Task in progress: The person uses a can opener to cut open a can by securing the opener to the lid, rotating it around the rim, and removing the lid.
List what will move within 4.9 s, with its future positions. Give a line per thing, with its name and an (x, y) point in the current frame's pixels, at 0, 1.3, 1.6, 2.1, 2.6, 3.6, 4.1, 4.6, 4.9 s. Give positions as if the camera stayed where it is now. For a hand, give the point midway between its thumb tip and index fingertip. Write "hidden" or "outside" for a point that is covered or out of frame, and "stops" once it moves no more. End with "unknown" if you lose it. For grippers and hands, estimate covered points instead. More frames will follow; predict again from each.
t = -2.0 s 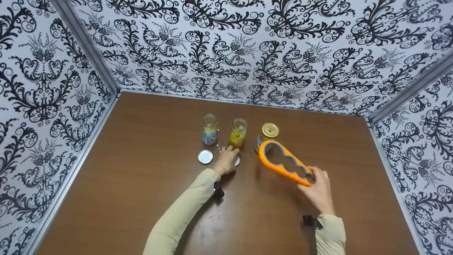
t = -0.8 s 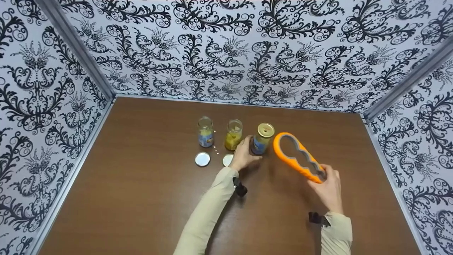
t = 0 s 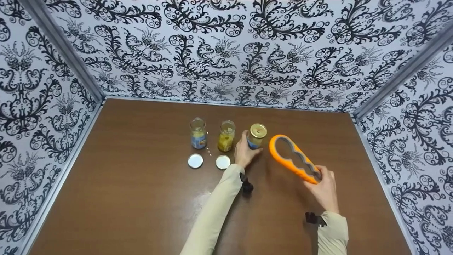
orange and grey jar opener: (294, 159) (291, 151) (275, 150) (256, 153) (252, 157) (257, 166) (257, 171) (260, 172) (266, 162)
glass jar with blue label: (256, 138) (249, 147) (251, 155) (251, 163) (250, 165) hidden hidden (251, 178) (250, 179)
gold jar lid with white inside: (258, 130) (251, 141) (255, 149) (254, 155) (254, 158) (257, 167) (259, 171) (263, 171) (269, 163)
left hand: (257, 142) (251, 155) (253, 162) (253, 169) (253, 172) unknown
right hand: (310, 177) (307, 170) (295, 166) (278, 166) (276, 169) (279, 170) (279, 168) (281, 165) (286, 165)

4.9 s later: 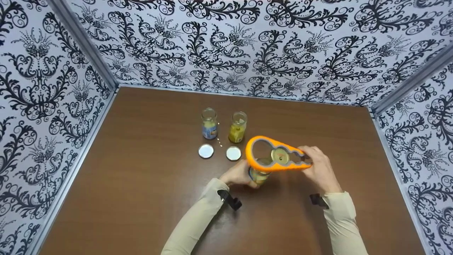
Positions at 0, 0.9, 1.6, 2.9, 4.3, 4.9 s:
orange and grey jar opener: (277, 155) (301, 144) (306, 150) (307, 147) (284, 157) (268, 166)
glass jar with blue label: (260, 171) (267, 158) (270, 146) (272, 133) stops
gold jar lid with white inside: (280, 157) (302, 145) (307, 151) (311, 149) (286, 159) (270, 167)
left hand: (262, 180) (271, 166) (273, 155) (275, 137) (255, 155) (258, 159)
right hand: (298, 159) (318, 166) (319, 172) (318, 170) (301, 175) (287, 177)

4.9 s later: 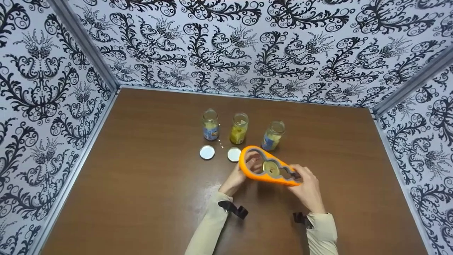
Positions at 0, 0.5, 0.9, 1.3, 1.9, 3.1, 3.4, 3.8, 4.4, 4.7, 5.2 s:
orange and grey jar opener: (270, 167) (263, 170) (261, 171) (263, 170) (282, 164) (295, 161) (303, 159) (305, 159) (309, 160) (307, 161) (297, 168)
gold jar lid with white inside: (271, 169) (264, 172) (263, 172) (262, 172) hidden hidden (271, 164) (271, 164) (270, 163) stops
right hand: (288, 178) (281, 177) (279, 177) (282, 179) (301, 178) (312, 177) (317, 177) (319, 177) (321, 180) (321, 181) (315, 185)

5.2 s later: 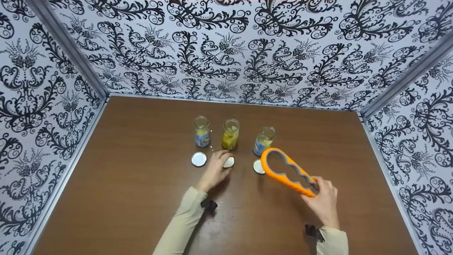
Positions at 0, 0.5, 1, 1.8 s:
orange and grey jar opener: (289, 172) (269, 188) (253, 193) (234, 192)
left hand: (233, 165) (215, 167) (209, 167) (204, 171)
right hand: (307, 189) (290, 199) (273, 201) (254, 199)

